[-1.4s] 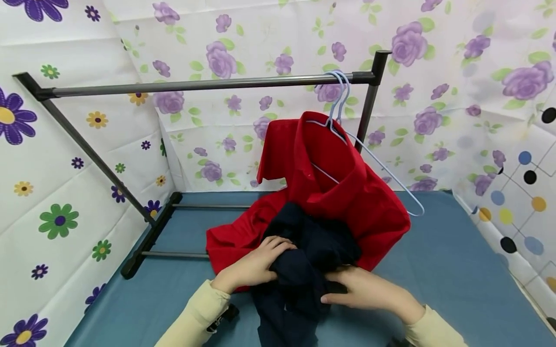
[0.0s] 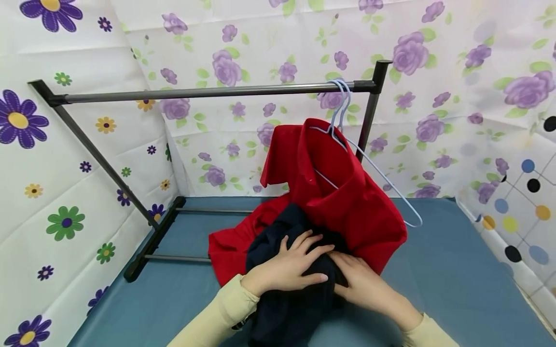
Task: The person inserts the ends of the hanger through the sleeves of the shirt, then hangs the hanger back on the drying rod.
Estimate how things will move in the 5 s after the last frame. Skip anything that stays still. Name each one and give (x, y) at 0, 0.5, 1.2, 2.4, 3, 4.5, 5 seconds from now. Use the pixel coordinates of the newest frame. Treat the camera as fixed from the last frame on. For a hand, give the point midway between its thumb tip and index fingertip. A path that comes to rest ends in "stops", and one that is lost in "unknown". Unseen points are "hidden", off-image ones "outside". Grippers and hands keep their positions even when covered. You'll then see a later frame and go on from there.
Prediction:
navy blue shirt: (291, 294) (293, 287) (293, 279) (298, 257) (295, 273) (302, 290) (295, 282)
left hand: (325, 258) (298, 251) (286, 236) (275, 219) (247, 268) (319, 272) (290, 242)
right hand: (322, 264) (325, 266) (332, 247) (342, 209) (349, 240) unknown

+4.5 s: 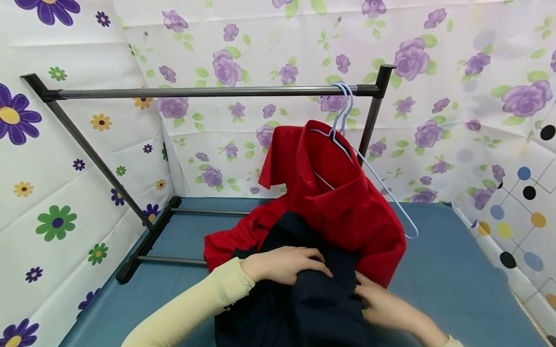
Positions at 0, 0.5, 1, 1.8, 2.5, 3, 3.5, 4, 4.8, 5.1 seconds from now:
navy blue shirt: (300, 294) (293, 286) (287, 262) (315, 225) (315, 252) (313, 278) (309, 292) (308, 294) stops
left hand: (317, 276) (289, 246) (241, 210) (200, 123) (204, 160) (219, 209) (234, 235) (232, 234) (269, 230) (272, 243)

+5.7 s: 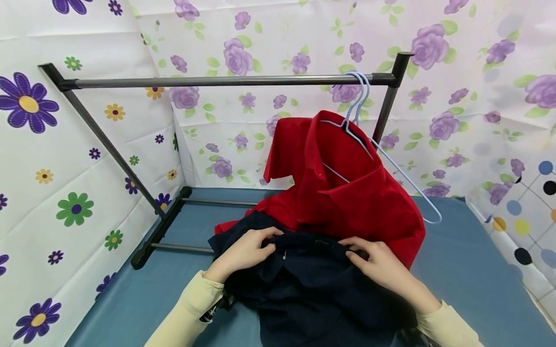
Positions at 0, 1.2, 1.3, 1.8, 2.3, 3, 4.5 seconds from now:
navy blue shirt: (313, 289) (317, 273) stops
left hand: (278, 238) (279, 200) (281, 203) (286, 204) (284, 212) (278, 205) (281, 207)
right hand: (337, 247) (351, 208) (349, 211) (343, 214) (342, 219) (342, 223) (339, 224)

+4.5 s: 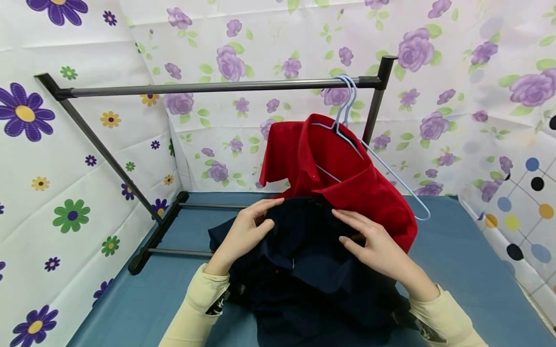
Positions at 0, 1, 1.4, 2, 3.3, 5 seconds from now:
light blue wire hanger: (359, 142) (359, 142) (359, 142) (360, 142) (420, 144) (459, 170)
right hand: (332, 224) (339, 221) (392, 189) (386, 185) (460, 196) (507, 218)

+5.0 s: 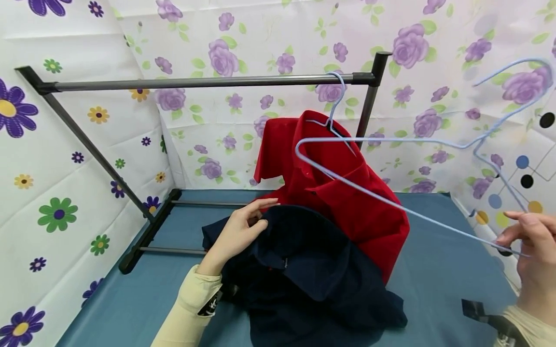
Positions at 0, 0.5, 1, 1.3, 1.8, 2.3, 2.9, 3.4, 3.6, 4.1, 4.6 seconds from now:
navy blue shirt: (304, 276) (304, 276) (304, 275) (305, 276) (302, 274) (303, 272) (305, 266) (303, 264) (301, 264) (298, 266) (299, 269)
light blue wire hanger: (452, 169) (383, 214) (360, 212) (346, 212) (319, 212) (316, 207) (321, 199) (323, 198) (320, 200) (299, 206) (293, 206)
left hand: (269, 209) (269, 208) (270, 208) (275, 205) (285, 201) (300, 196) (268, 182) (241, 193) (237, 196) (245, 185) (260, 190)
right hand: (498, 216) (460, 225) (434, 227) (421, 227) (390, 226) (383, 226) (383, 225) (385, 225) (383, 226) (368, 230) (363, 230)

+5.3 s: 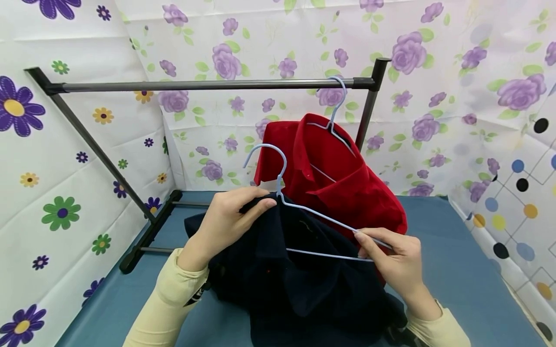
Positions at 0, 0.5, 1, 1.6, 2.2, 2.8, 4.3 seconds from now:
navy blue shirt: (300, 272) (294, 269) (285, 267) (289, 267) (294, 270) stops
light blue wire hanger: (282, 213) (266, 199) (256, 185) (241, 191) (239, 201) (249, 219) (247, 214)
left hand: (270, 203) (252, 190) (242, 181) (227, 180) (229, 189) (241, 210) (239, 210)
right hand: (352, 234) (355, 221) (311, 240) (332, 230) (349, 217) (367, 212) (338, 225)

